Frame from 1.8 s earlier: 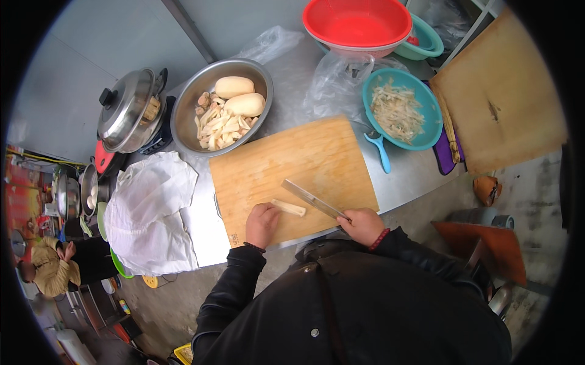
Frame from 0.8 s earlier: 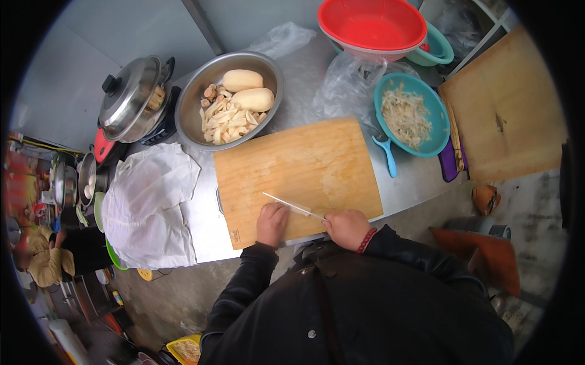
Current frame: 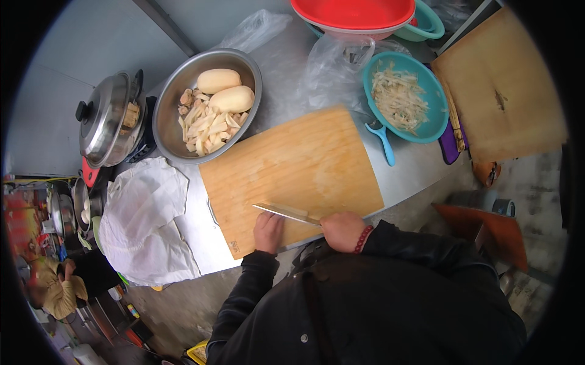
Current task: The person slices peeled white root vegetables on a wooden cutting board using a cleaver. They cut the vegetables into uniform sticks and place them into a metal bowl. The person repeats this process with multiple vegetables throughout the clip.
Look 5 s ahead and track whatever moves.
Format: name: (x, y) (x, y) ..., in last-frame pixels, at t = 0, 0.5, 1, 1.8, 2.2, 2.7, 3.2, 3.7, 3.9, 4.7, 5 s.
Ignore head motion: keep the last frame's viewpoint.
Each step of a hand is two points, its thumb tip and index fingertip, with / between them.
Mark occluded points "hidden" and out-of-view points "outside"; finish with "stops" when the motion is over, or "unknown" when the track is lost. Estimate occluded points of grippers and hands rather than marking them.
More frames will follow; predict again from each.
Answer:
steel cleaver with wooden handle: (292, 214) (289, 211) (306, 185) (297, 201) (291, 196) (326, 164) (338, 172) (329, 178) (316, 186) (299, 202) (294, 203)
pale lotus root strip: hidden hidden (291, 199) (297, 199) (297, 199) (302, 198) (240, 142) hidden hidden hidden hidden
left hand: (281, 218)/(281, 216) (283, 218)/(283, 216) (278, 217)/(277, 211) (283, 206)/(281, 205) (283, 206)/(281, 206) (295, 204)/(299, 194) (235, 155)/(232, 143) (273, 217)/(272, 208) (278, 213)/(275, 205) stops
right hand: (326, 231)/(328, 231) (324, 225)/(327, 226) (332, 209)/(334, 209) (323, 217)/(331, 219) (320, 213)/(325, 216) (344, 192)/(347, 196) (356, 201)/(358, 203) (349, 205)/(353, 208) (342, 209)/(348, 213) (328, 216)/(335, 218) (324, 215)/(329, 216)

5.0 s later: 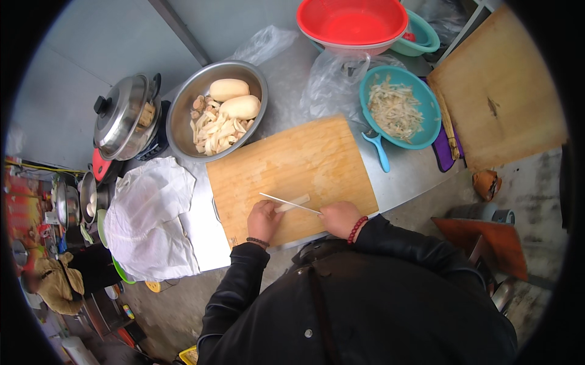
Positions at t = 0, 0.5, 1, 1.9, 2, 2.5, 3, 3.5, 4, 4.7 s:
steel cleaver with wooden handle: (292, 203) (328, 177) (334, 178) (320, 166) (320, 167) (320, 167) (320, 167) (320, 167) (320, 166) (312, 167)
pale lotus root strip: (292, 203) (300, 200) (249, 155) hidden hidden hidden hidden hidden hidden hidden
peeled lotus root segment: (229, 89) (229, 89) (229, 89) (229, 89) (229, 89) (235, 95) (230, 89) (264, 185) (273, 204) (274, 206)
left hand: (281, 213)/(278, 207) (304, 209)/(298, 197) (255, 164)/(245, 156) (226, 129)/(222, 122) (226, 124)/(223, 112) (225, 97)/(234, 86) (223, 102)/(224, 85) (261, 196)/(264, 181) (287, 222)/(277, 207) (293, 221)/(280, 208)
right hand: (321, 216)/(326, 218) (347, 202)/(352, 206) (354, 201)/(359, 205) (339, 192)/(338, 175) (333, 195)/(332, 175) (329, 197)/(328, 177) (331, 195)/(329, 175) (332, 192)/(328, 173) (339, 187)/(341, 166) (337, 195)/(332, 179)

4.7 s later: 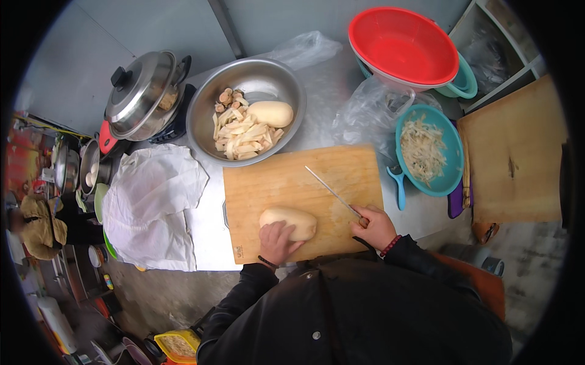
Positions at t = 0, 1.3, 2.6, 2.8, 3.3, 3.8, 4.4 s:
steel cleaver with wooden handle: (335, 194) (286, 225) (287, 221) (287, 216) (282, 220) (286, 220) (287, 218)
left hand: (302, 240)/(292, 226) (304, 243)/(296, 229) (306, 241)/(299, 230) (299, 240)/(299, 227) (295, 241)/(296, 231) (302, 243)/(302, 233) (296, 243)/(304, 235)
right hand: (352, 226)/(351, 209) (327, 240)/(327, 237) (330, 237)/(331, 236) (329, 232)/(329, 230) (326, 233)/(326, 233) (328, 234)/(328, 234) (324, 230)/(328, 233)

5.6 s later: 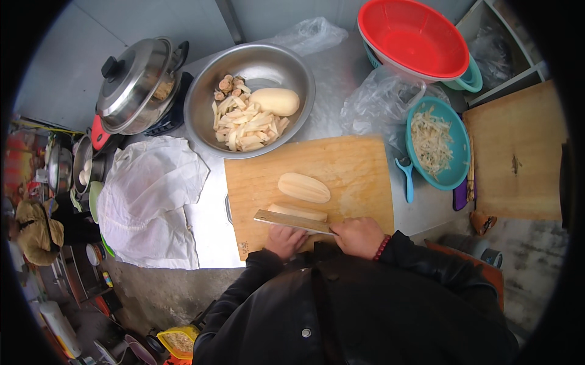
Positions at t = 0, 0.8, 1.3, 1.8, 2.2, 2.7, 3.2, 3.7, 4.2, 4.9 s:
steel cleaver with wooden handle: (295, 222) (295, 224) (291, 217) (304, 217) (297, 231) (296, 232) (297, 233) (294, 229) stops
left hand: (305, 235)/(303, 230) (305, 241)/(310, 235) (306, 239)/(310, 231) (306, 235)/(306, 228) (303, 236)/(303, 230) (301, 241)/(302, 233) (300, 248)/(302, 240) (302, 240)/(304, 233) (302, 239)/(303, 232) (280, 232)/(274, 229)

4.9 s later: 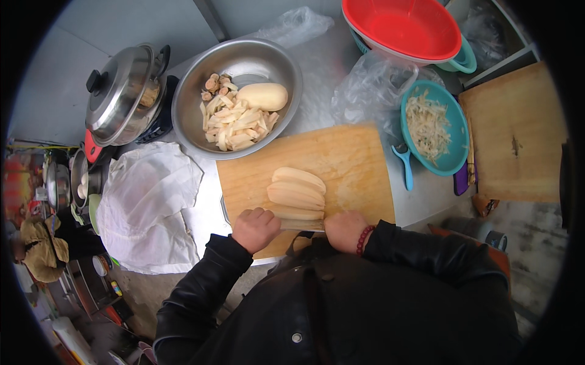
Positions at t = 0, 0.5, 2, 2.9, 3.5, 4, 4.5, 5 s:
steel cleaver with wooden handle: (292, 225) (294, 227) (288, 214) (290, 183) (302, 191) (306, 204) stops
peeled lotus root segment: (297, 222) (297, 222) (296, 234) (292, 217) (293, 222) (295, 221) (294, 211) (295, 210)
lotus root slices: (296, 189) (296, 189) (296, 189) (291, 174) stops
left hand: (278, 230)/(271, 227) (279, 229)/(273, 228) (293, 239)/(283, 224) (283, 231)/(285, 214) (284, 235)/(288, 224) (282, 234)/(287, 220) (287, 223)/(285, 219) (298, 222)/(294, 215)
right hand: (332, 230)/(335, 231) (330, 232)/(333, 233) (326, 222)/(328, 223) (325, 196)/(328, 194) (334, 206)/(333, 203) (336, 215)/(340, 215) stops

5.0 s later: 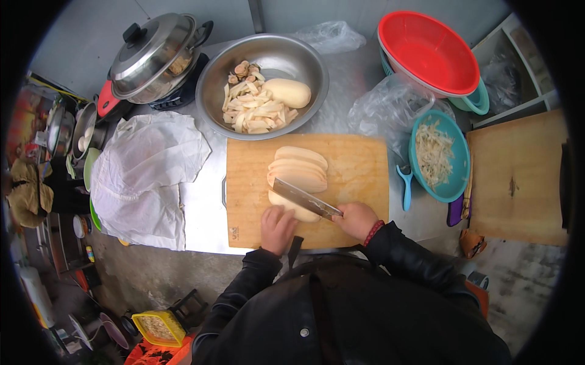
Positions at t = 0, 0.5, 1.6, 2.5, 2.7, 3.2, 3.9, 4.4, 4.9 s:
steel cleaver with wooden handle: (306, 200) (305, 208) (297, 222) (298, 227) (298, 228) (294, 226) (292, 224) (292, 217) (297, 212)
peeled lotus root segment: (293, 206) (296, 211) stops
left hand: (293, 219)/(292, 211) (300, 226)/(295, 218) (298, 227)/(294, 222) (296, 235)/(297, 227) (295, 234)/(297, 227) (296, 236)/(297, 227) (296, 232)/(296, 227) (292, 227)/(291, 222) (291, 224)/(291, 218)
right hand: (333, 217)/(339, 219) (334, 221)/(338, 221) (336, 235)/(335, 232) (342, 239)/(340, 238) (342, 239)/(340, 239) (338, 238)/(338, 240) (337, 238)/(336, 239) (334, 232)/(334, 233) (332, 227)/(336, 228)

